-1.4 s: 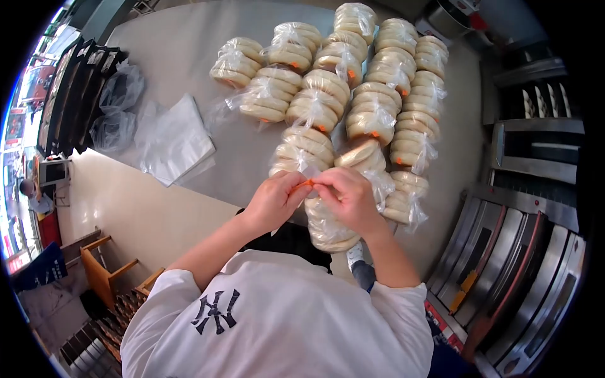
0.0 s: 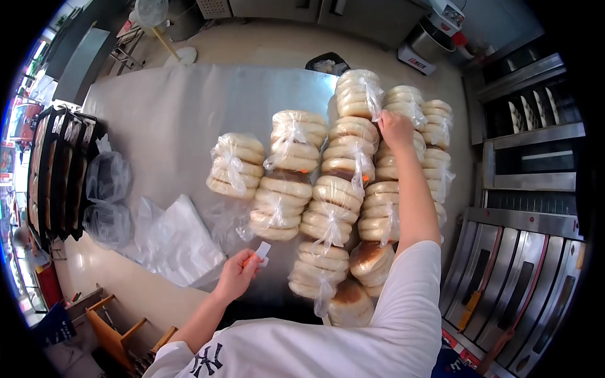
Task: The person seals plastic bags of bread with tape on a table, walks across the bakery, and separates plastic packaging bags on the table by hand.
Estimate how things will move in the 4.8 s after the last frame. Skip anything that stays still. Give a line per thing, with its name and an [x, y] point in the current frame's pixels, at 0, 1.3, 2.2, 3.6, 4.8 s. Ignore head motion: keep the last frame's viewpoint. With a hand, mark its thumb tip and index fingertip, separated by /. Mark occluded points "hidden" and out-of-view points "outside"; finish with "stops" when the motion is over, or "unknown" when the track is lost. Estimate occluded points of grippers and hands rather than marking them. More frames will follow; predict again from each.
small, nearly used-up orange tape roll: [253, 262] [300, 264] [289, 244] [314, 251] [337, 253]
white backing paper strip: [263, 249] [307, 248] [305, 231] [317, 233] hidden
left hand: [256, 257]/[260, 263] [300, 271]/[306, 259] [291, 248]/[295, 243] [318, 258]/[317, 250] [341, 257]/[342, 250]
right hand: [379, 118]/[383, 119] [313, 263]/[319, 264] [427, 133]/[427, 132] [331, 250]/[333, 245] [456, 152]/[455, 150]

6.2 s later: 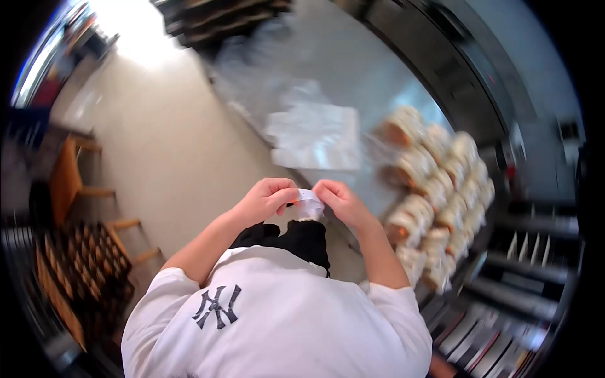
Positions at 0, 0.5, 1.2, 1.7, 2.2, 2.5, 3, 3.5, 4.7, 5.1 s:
small, nearly used-up orange tape roll: [292, 202] [123, 191] [76, 122] [65, 80] hidden hidden hidden hidden [46, 62] [59, 39]
white backing paper strip: [308, 202] [134, 179] [80, 107] [100, 36] [78, 52] [70, 59] [91, 41] [82, 33] [56, 83] [50, 83]
left hand: [295, 192]/[297, 204] [118, 183]/[122, 187] [73, 123]/[72, 125] [64, 77]/[67, 76] [75, 115]/[76, 118] [69, 112]/[71, 114] [49, 92]/[49, 93] [40, 102]/[40, 106] [46, 63]/[47, 62] [58, 40]/[59, 40]
right hand: [315, 191]/[311, 202] [133, 165]/[136, 176] [74, 105]/[78, 107] [99, 34]/[101, 37] [82, 45]/[85, 45] [70, 59]/[72, 58] [90, 41]/[92, 41] [81, 33]/[83, 32] [55, 82]/[57, 81] [50, 82]/[52, 81]

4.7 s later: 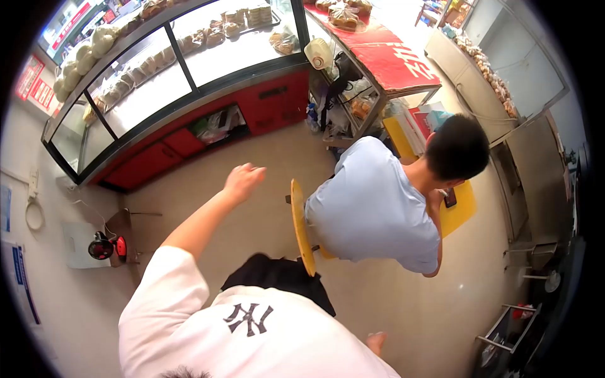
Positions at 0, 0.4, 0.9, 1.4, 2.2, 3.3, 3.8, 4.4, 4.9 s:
small, nearly used-up orange tape roll: [255, 169] [317, 77] hidden hidden hidden hidden hidden hidden hidden
white backing paper strip: [374, 335] [327, 311] [252, 314] [230, 304] [275, 372] hidden outside outside outside
thick orange tape roll: hidden hidden hidden [320, 64] [365, 318] [469, 376] [497, 342] outside hidden
left hand: [260, 179]/[263, 171] [312, 82]/[315, 85] [319, 59]/[318, 60] [320, 56]/[319, 56] [366, 321]/[364, 325] [467, 377]/[465, 377] [498, 344]/[496, 345] outside outside
right hand: [374, 334]/[381, 333] [325, 309]/[336, 311] [251, 307]/[257, 316] [231, 300]/[240, 310] [275, 366]/[276, 372] outside [474, 377]/[473, 377] outside outside

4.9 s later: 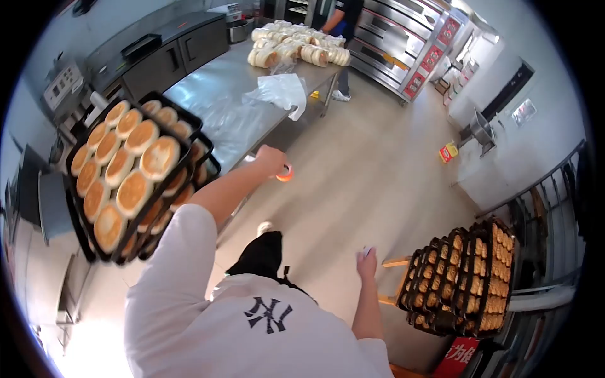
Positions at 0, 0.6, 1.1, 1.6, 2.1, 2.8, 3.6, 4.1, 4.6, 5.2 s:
white backing paper strip: [366, 251] [414, 187] [432, 156] [442, 182] [435, 156] [424, 127] [418, 98] [412, 77] [389, 51] [367, 30]
thick orange tape roll: [285, 172] [263, 113] [269, 103] hidden hidden [269, 105] [269, 105] [269, 105] [269, 105] hidden
left hand: [277, 169]/[275, 167] [267, 103]/[267, 105] [302, 105]/[298, 103] [396, 103]/[392, 103] [430, 123]/[426, 124] [429, 158]/[425, 163] [429, 120]/[423, 114] [416, 80]/[409, 75] [391, 53]/[386, 48] [368, 31]/[367, 28]
right hand: [360, 251]/[367, 250] [356, 271]/[358, 276] [430, 154]/[433, 156] [437, 176]/[437, 181] [457, 170]/[457, 172] [425, 130]/[423, 127] [420, 125]/[416, 125] [414, 78]/[409, 74] [390, 53]/[386, 49] [364, 31]/[365, 29]

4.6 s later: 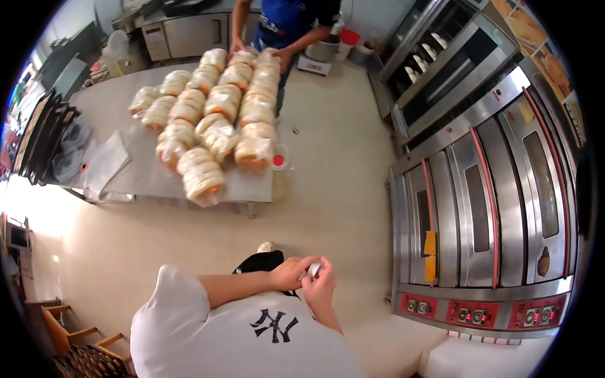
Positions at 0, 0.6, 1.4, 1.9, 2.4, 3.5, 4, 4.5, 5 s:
white backing paper strip: [314, 270] [403, 175] [381, 62] [353, 39] [305, 40] [229, 62] [229, 65] hidden hidden
left hand: [311, 279]/[320, 259] [401, 178]/[408, 171] [379, 68]/[380, 65] [332, 36]/[323, 32] [317, 41]/[308, 37] [279, 46]/[275, 52] [292, 54]/[290, 60] [368, 94]/[368, 95] [373, 119]/[372, 119]
right hand: [307, 275]/[320, 259] [396, 171]/[406, 169] [379, 64]/[382, 57] [353, 40]/[350, 36] [306, 41]/[299, 39] [230, 62]/[227, 62] [234, 63]/[231, 65] [302, 86]/[299, 89] [330, 121]/[327, 124]

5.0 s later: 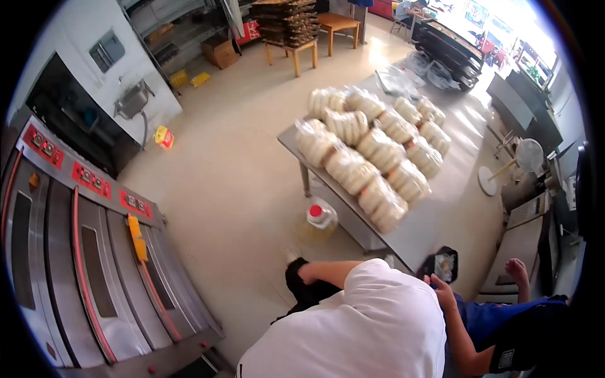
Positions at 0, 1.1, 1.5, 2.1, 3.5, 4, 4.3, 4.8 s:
clear empty plastic bag: hidden [396, 83] [396, 83] [396, 83] [404, 64] [407, 58] stops
left hand: [255, 328]/[256, 330] [196, 109]/[195, 113] [253, 76]/[256, 77] [299, 53]/[302, 54] [408, 49]/[409, 54] [414, 48]/[418, 50] [404, 42]/[405, 46] [401, 42]/[405, 49]
right hand: [300, 280]/[301, 279] [245, 115]/[251, 116] [277, 87]/[280, 89] [327, 57]/[331, 59] [403, 54]/[404, 55] [407, 46]/[406, 48] stops

